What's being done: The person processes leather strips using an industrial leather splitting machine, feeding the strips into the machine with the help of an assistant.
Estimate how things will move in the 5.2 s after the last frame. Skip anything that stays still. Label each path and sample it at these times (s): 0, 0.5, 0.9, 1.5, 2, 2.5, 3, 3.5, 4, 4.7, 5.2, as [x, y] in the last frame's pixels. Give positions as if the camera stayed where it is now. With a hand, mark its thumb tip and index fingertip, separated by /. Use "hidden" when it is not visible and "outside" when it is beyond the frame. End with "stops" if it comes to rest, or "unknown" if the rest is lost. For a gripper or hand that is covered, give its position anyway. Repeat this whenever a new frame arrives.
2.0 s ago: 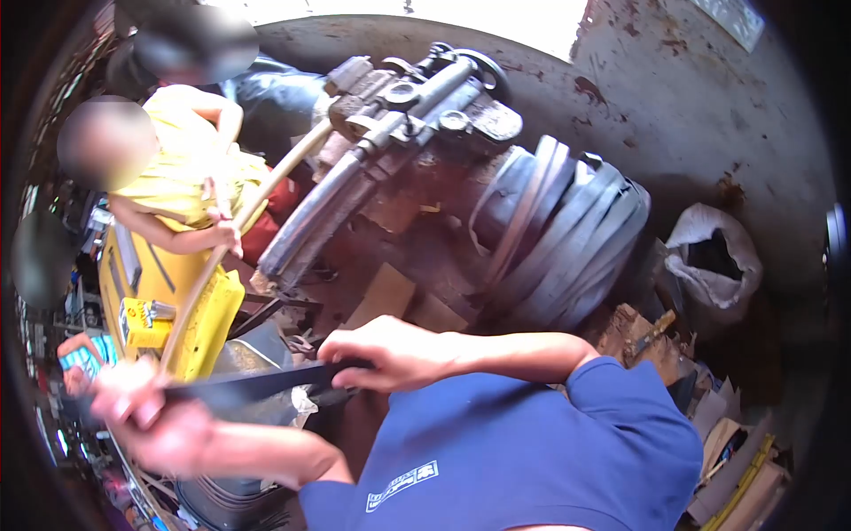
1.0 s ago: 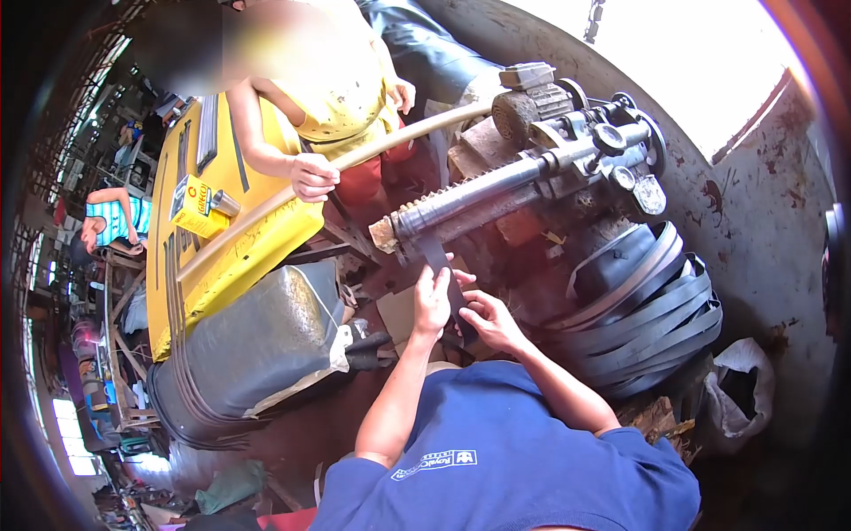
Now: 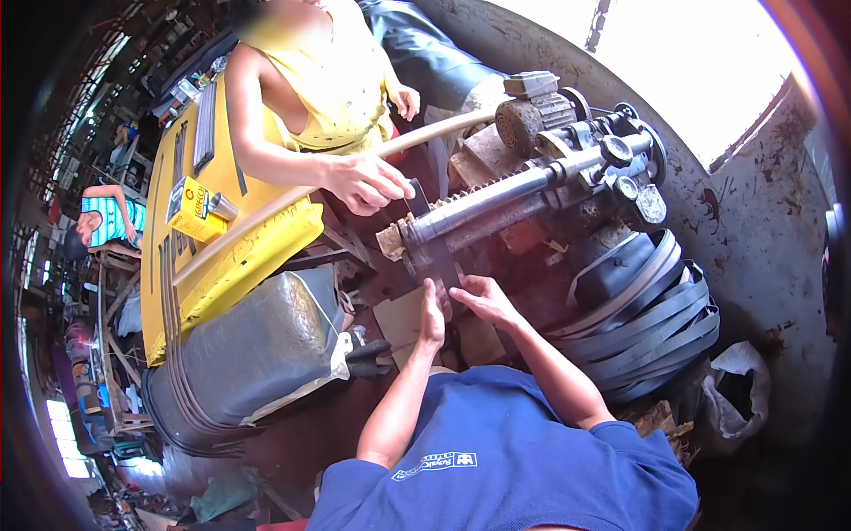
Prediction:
dark leather strip: [443, 269] [444, 267] [446, 260] [418, 220] [416, 200] [411, 189] [410, 191] [414, 210] [429, 231] [460, 236] [430, 198]
left hand: [427, 281]/[454, 275] [444, 307]/[472, 312] [443, 315]/[455, 307] [389, 252]/[387, 238] [384, 251]/[383, 232] [385, 250]/[383, 232] [383, 249]/[378, 234] [386, 251]/[385, 236] [386, 278]/[397, 259] [414, 360]/[420, 354] [406, 391]/[407, 396]
right hand: [453, 290]/[450, 286] [453, 295]/[455, 298] [461, 303]/[458, 306] [464, 297]/[459, 301] [464, 289]/[459, 290] [463, 290]/[457, 293] [467, 308]/[465, 314] [474, 342]/[471, 348] [481, 339]/[475, 342] [483, 344]/[475, 342] [464, 292]/[457, 293]

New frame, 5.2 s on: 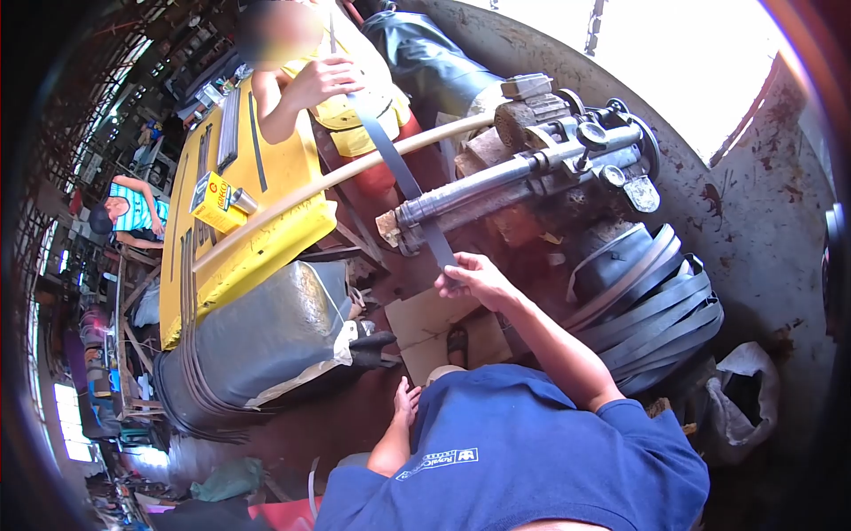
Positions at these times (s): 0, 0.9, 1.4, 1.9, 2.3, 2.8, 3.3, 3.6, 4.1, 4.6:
dark leather strip: [396, 166] [188, 95] stops
splitting machine's hinged upper roller with lever: [511, 173] [511, 173] [508, 178] [512, 181] [505, 159] [491, 134] stops
left hand: [403, 376]/[406, 384] [370, 229]/[366, 218] [382, 229]/[388, 223] [381, 226]/[386, 222] [379, 225]/[386, 224] [384, 221]/[387, 226] [388, 220]/[384, 229] [387, 221]/[386, 226] [389, 221]/[397, 218] [388, 226]/[380, 211]
right hand: [447, 267]/[442, 268] [472, 254]/[466, 258] [595, 134]/[606, 120] [571, 123]/[577, 119] [538, 71]/[551, 72] [491, 69]/[508, 62] [496, 71]/[504, 62] [499, 68]/[508, 59] stops

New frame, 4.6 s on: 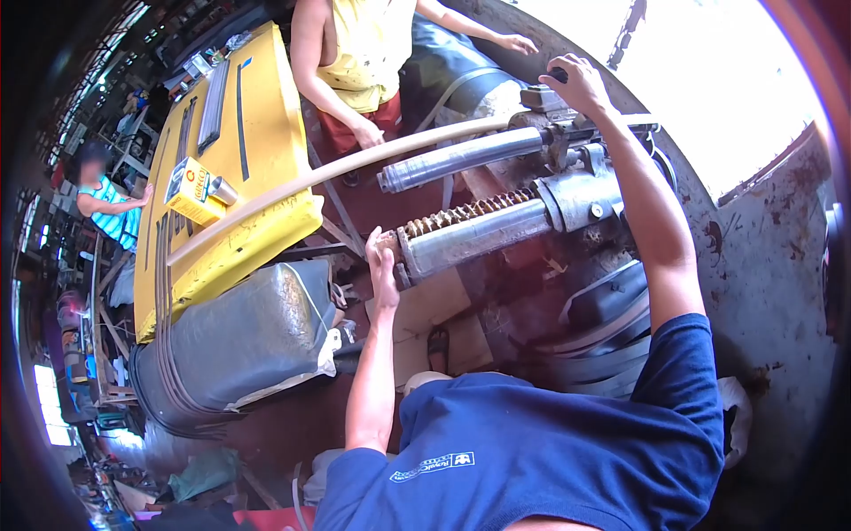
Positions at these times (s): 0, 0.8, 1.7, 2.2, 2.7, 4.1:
splitting machine's hinged upper roller with lever: [501, 146] [501, 147] [523, 188] [524, 196] [547, 186] [547, 186]
left hand: [390, 253]/[379, 229] [426, 280]/[374, 237] [420, 386]/[403, 382] [430, 375]/[412, 366] [447, 370]/[435, 353] [637, 396]/[644, 372]
right hand: [542, 79]/[552, 69] [545, 78]/[553, 66] [606, 150]/[622, 141] [615, 193]/[632, 182] [688, 301]/[686, 301] [723, 348]/[726, 348]

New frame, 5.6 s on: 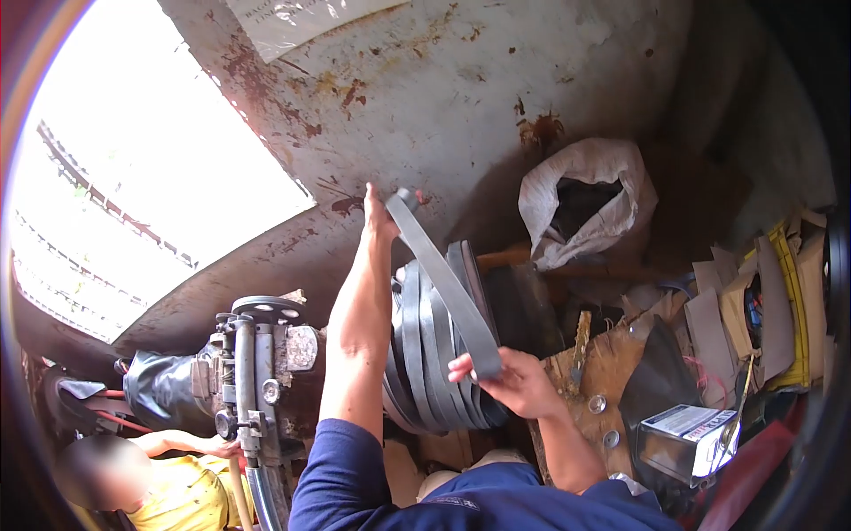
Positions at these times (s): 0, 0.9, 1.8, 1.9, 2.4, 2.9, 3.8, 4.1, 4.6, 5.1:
dark leather strip: [449, 285] [541, 393] outside outside [428, 471] outside outside outside outside outside
left hand: [369, 185]/[404, 193] [370, 219]/[387, 238] [399, 445]/[450, 396] [425, 427]/[455, 397] [496, 454]/[501, 453] [385, 522]/[394, 516] outside outside outside outside/[308, 530]
right hand: [479, 386]/[465, 370] [579, 476]/[605, 403] unknown

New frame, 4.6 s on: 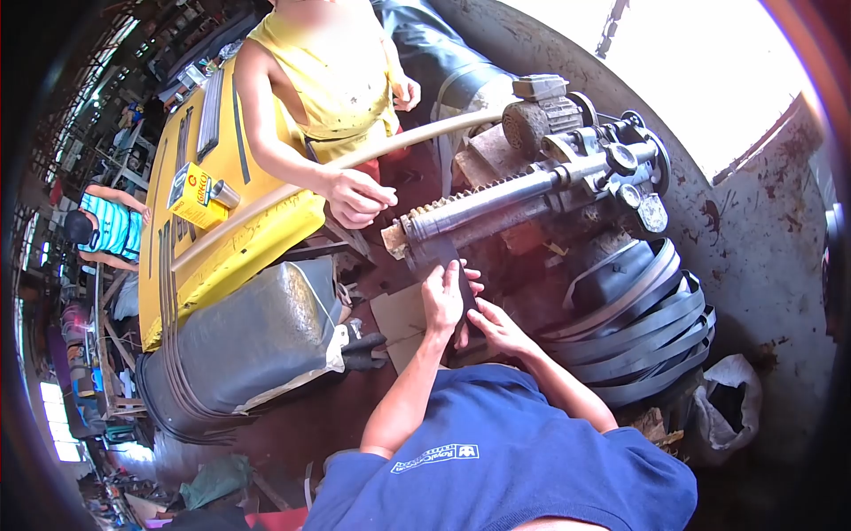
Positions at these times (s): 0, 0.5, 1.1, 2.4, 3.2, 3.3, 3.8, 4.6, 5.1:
dark leather strip: [459, 285] [451, 254] [450, 254] [427, 192] [423, 175] [422, 171] [421, 165] [419, 166] [423, 177]
left hand: [454, 262]/[465, 264] [446, 259]/[461, 261] [455, 279]/[466, 284] [444, 299]/[470, 291] [449, 315]/[486, 316] [447, 315]/[483, 314] [452, 284]/[465, 284] [446, 291]/[442, 279] [436, 297]/[436, 288]
right hand: [470, 312]/[459, 314] [453, 282]/[447, 285] [461, 316]/[459, 315] [483, 290]/[462, 311] [460, 278]/[453, 276] [459, 270]/[451, 267] [484, 292]/[480, 290] [473, 300]/[479, 282] [458, 301]/[457, 292]

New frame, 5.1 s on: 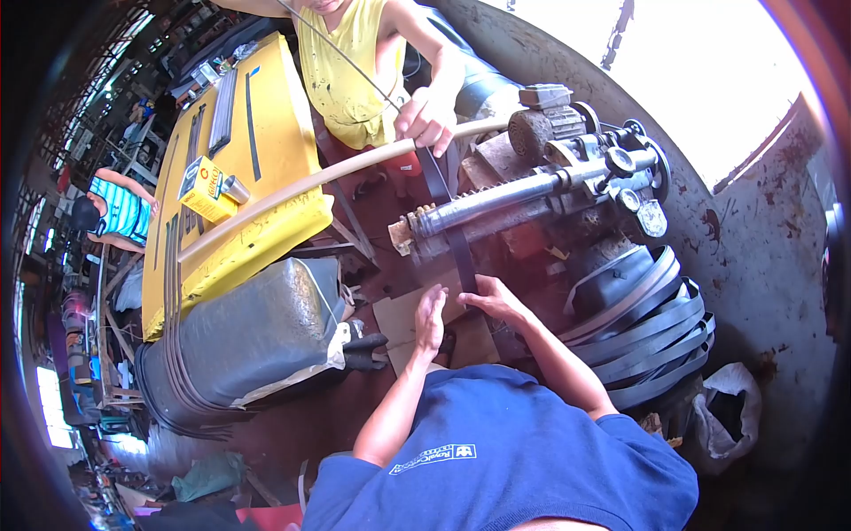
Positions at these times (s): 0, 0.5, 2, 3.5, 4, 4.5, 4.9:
dark leather strip: [431, 173] [425, 162] [266, 100] stops
splitting machine's hinged upper roller with lever: [527, 189] [527, 189] [525, 190] [512, 151] [510, 155] [506, 148] [508, 146]
left hand: [439, 293]/[439, 286] [443, 301]/[447, 296] [453, 303]/[448, 291] [414, 188]/[405, 184] [413, 207]/[402, 204] [344, 212]/[342, 204] [427, 179]/[419, 157]
right hand: [461, 297]/[460, 290] [465, 299]/[457, 299] [600, 148]/[608, 140] [553, 78]/[567, 79] [556, 80]/[569, 80] [546, 76]/[558, 76] [546, 76]/[557, 75]

